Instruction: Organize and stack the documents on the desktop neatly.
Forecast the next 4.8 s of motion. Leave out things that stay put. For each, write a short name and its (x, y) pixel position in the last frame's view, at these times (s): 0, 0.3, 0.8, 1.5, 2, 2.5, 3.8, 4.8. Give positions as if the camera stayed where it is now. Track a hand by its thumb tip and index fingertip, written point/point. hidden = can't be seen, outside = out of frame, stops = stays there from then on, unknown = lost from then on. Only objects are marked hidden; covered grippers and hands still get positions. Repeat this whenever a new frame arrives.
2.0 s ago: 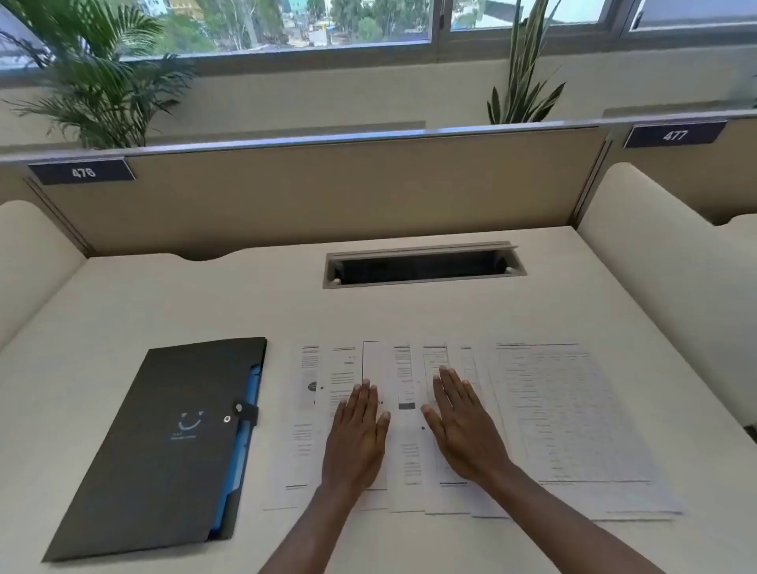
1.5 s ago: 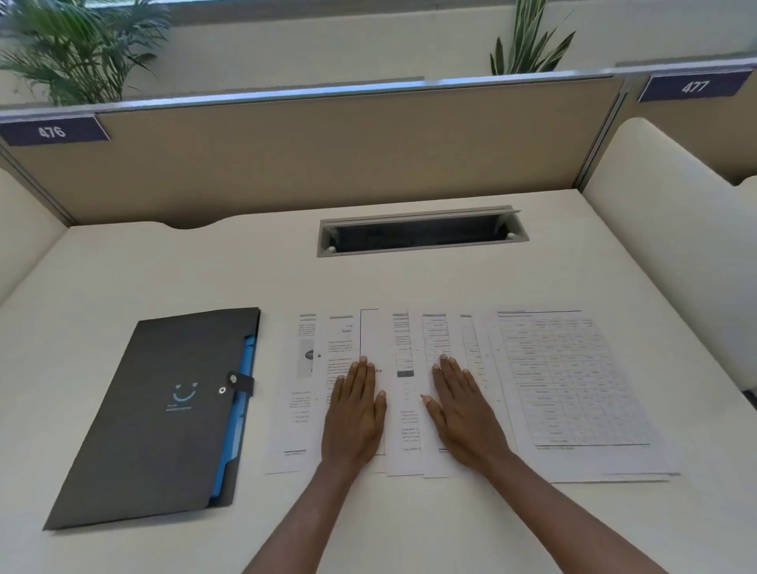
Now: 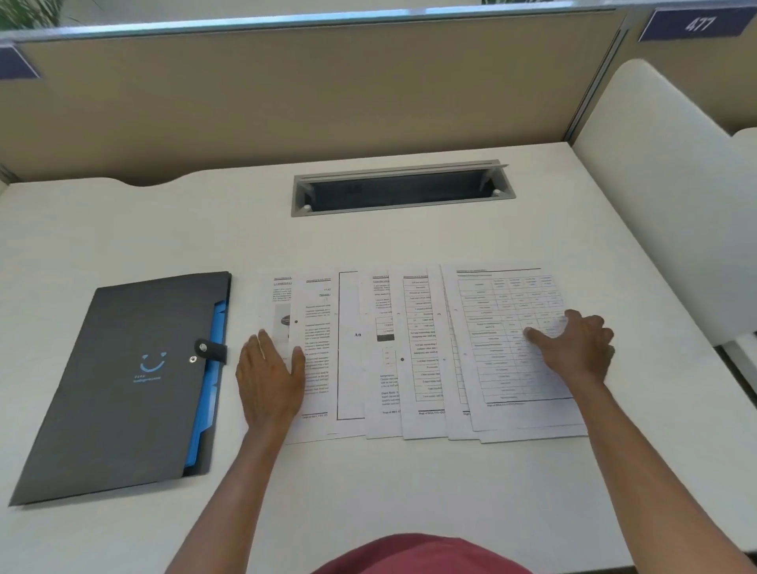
stack of white printed papers: (423, 353) (412, 355) (403, 355) (408, 354) (404, 353) (398, 353) (378, 267) (382, 253)
left hand: (297, 350)/(258, 333) (292, 345)/(258, 329) (286, 340)/(251, 326) (298, 328)/(284, 322) (330, 322)/(321, 326) (357, 328)/(339, 330) (344, 281)/(335, 257) (354, 271)/(346, 246)
right hand: (529, 331)/(567, 326) (507, 333)/(544, 324) (488, 342)/(530, 338) (472, 339)/(514, 333) (438, 341)/(474, 331) (421, 339)/(449, 330) (427, 276)/(421, 258) (421, 276)/(413, 262)

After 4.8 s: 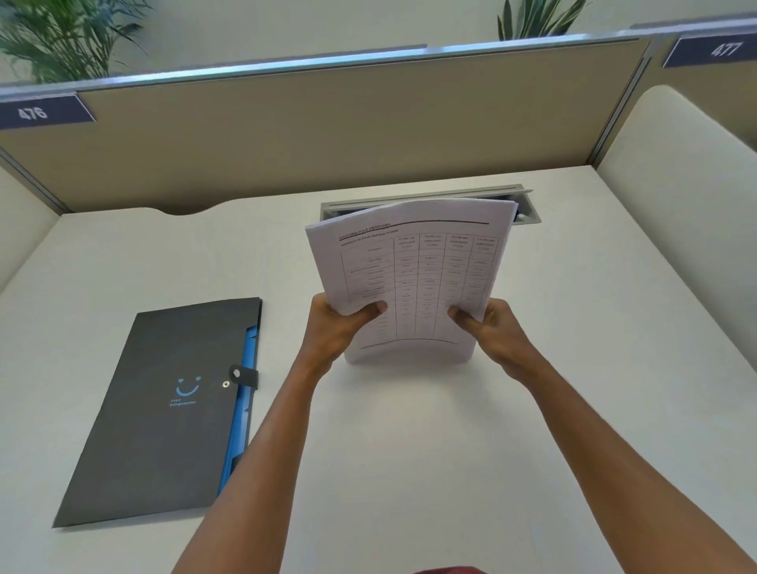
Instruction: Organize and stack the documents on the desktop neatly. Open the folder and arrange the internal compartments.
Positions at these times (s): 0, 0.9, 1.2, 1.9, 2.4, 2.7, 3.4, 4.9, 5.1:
stack of white printed papers: (412, 284) (412, 286) (402, 303) (393, 377) (390, 379) (388, 377) (376, 374) stops
black expanding folder with blue dividers: (172, 401) (172, 401) (172, 401) (172, 401) (172, 401) (172, 401) (172, 401) (189, 393) (193, 389)
left hand: (385, 302)/(377, 277) (379, 302)/(373, 280) (373, 307)/(365, 292) (336, 356)/(335, 354) (322, 366)/(329, 384) (324, 360)/(323, 358) (274, 360)/(272, 350) (241, 381)/(217, 367) (245, 373)/(221, 359)
right hand: (450, 305)/(442, 291) (445, 306)/(438, 289) (442, 307)/(434, 298) (449, 357)/(445, 364) (452, 368)/(455, 375) (452, 369)/(457, 380) (454, 349)/(460, 344) (270, 357)/(262, 350) (268, 367)/(271, 349)

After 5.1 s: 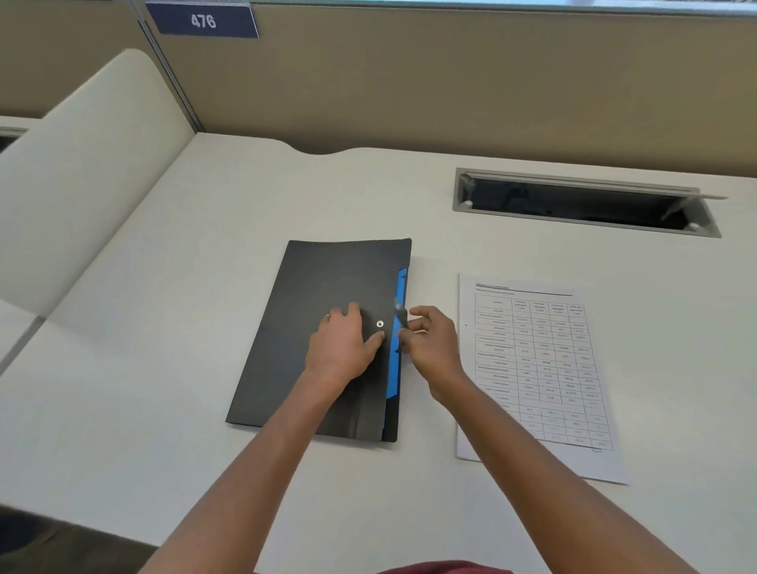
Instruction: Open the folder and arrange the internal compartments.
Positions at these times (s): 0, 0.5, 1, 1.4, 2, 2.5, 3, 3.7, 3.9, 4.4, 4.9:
black expanding folder with blue dividers: (329, 334) (370, 305) (391, 325) (395, 323) (401, 314) (407, 313) (407, 317) (397, 315) (399, 313) (414, 315) (407, 316)
left hand: (382, 330)/(355, 310) (412, 286)/(373, 248) (396, 285)/(375, 255) (383, 280)/(377, 259) (355, 273)/(380, 235) (364, 275)/(382, 262) (368, 296)/(357, 281) (334, 291)/(340, 263) (340, 290)/(348, 262) (360, 290)/(380, 262) (371, 290)/(388, 261)
right hand: (405, 330)/(409, 312) (409, 261)/(400, 277) (425, 269)/(413, 282) (439, 273)/(431, 288) (459, 273)/(465, 222) (404, 262)/(446, 241) (456, 273)/(453, 244) (455, 275)/(451, 245) (449, 273)/(453, 243) (484, 229)/(475, 255) (478, 291)/(490, 225)

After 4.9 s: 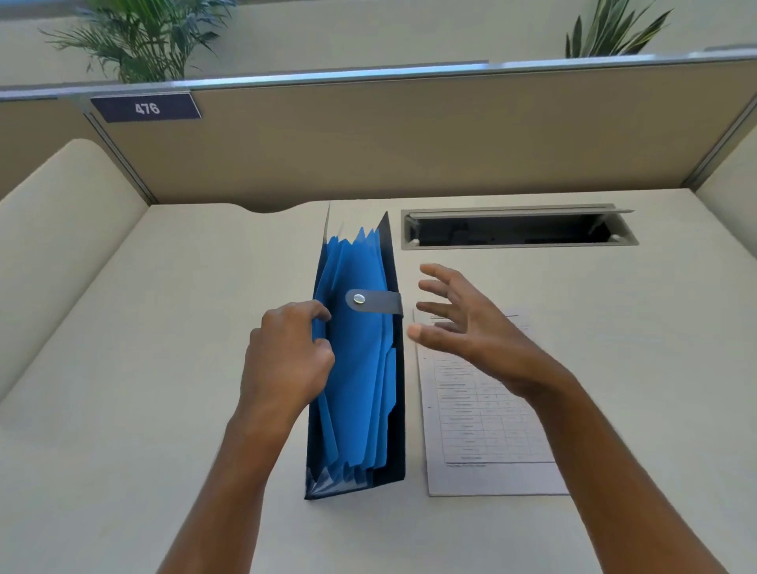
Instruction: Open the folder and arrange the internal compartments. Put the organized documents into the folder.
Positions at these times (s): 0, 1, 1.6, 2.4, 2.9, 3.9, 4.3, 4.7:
stack of white printed papers: (488, 400) (490, 396) (490, 394) (493, 395) (512, 358) (449, 325) (435, 336) (431, 336)
black expanding folder with blue dividers: (355, 361) (374, 365) (371, 365) (366, 364) (359, 362) (346, 378) (342, 391) (336, 391)
left hand: (315, 341)/(330, 312) (337, 342)/(343, 304) (332, 342)/(339, 302) (331, 340)/(339, 301) (324, 340)/(338, 303) (339, 332)/(347, 304) (332, 327)/(335, 302) (325, 321)/(321, 280)
right hand: (408, 331)/(416, 268) (509, 397)/(556, 376) (503, 398)/(545, 383) (533, 396)/(539, 392) (562, 369)/(551, 349) (498, 318)/(487, 293) (483, 326)/(467, 308) (480, 327)/(465, 304)

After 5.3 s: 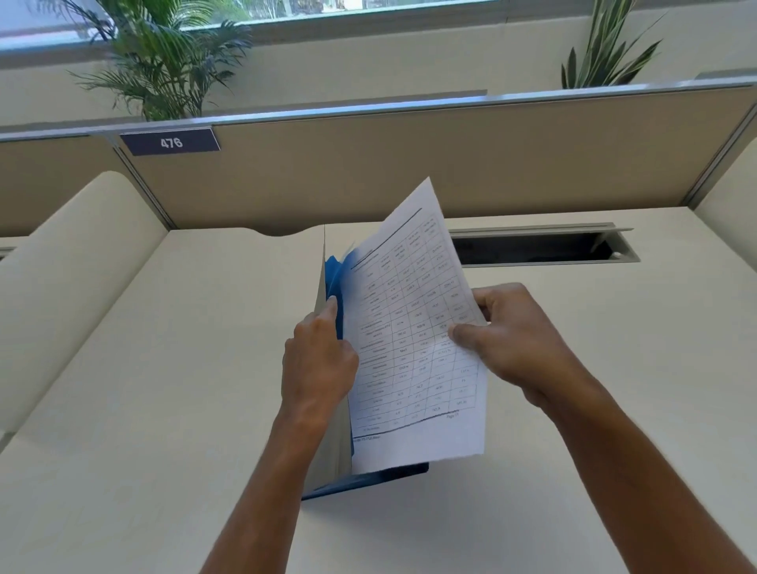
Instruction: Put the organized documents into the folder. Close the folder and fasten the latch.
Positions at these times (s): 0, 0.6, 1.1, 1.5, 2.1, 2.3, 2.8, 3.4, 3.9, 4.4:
stack of white printed papers: (410, 337) (377, 335) (366, 336) (372, 353) (356, 357) (357, 357) (351, 357) hidden hidden hidden
black expanding folder with blue dividers: (341, 405) (376, 382) (384, 387) (377, 380) (354, 374) (359, 375) (356, 374) (372, 379) (377, 389) (366, 412)
left hand: (348, 337)/(338, 297) (347, 336)/(343, 288) (350, 336)/(346, 287) (346, 333)/(339, 285) (324, 338)/(322, 289) (322, 336)/(317, 287) (325, 332)/(322, 286) (354, 317)/(362, 318) (392, 361)/(394, 341) (413, 411)/(400, 375)
right hand: (451, 328)/(436, 307) (403, 336)/(403, 332) (374, 349)/(380, 350) (378, 316)/(387, 313) (387, 349)/(408, 300) (383, 333)/(395, 286) (374, 302)/(372, 298) (373, 295)/(369, 287) (402, 329)/(404, 312) (444, 395)/(438, 380)

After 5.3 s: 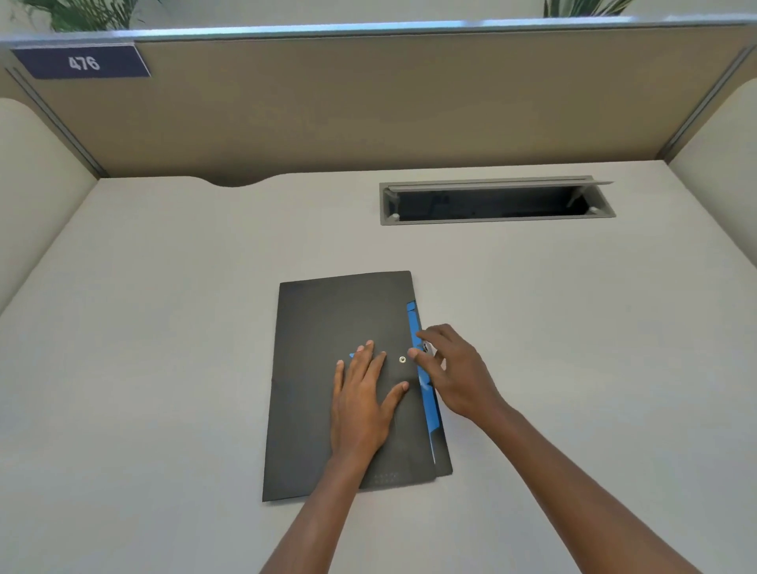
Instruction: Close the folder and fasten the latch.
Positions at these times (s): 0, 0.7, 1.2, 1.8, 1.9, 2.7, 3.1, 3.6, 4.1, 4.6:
black expanding folder with blue dividers: (352, 379) (378, 378) stops
left hand: (404, 379)/(381, 351) (432, 382)/(407, 352) (431, 381)/(407, 352) (431, 381)/(408, 354) (432, 382)/(410, 354) (430, 382)/(412, 357) (431, 382)/(412, 356) (431, 381)/(412, 356) (431, 382)/(413, 356) (431, 385)/(423, 359)
right hand: (414, 349)/(416, 334) (433, 354)/(434, 347) (436, 350)/(438, 350) (433, 355)/(441, 354) (430, 353)/(442, 350) (427, 354)/(436, 353) stops

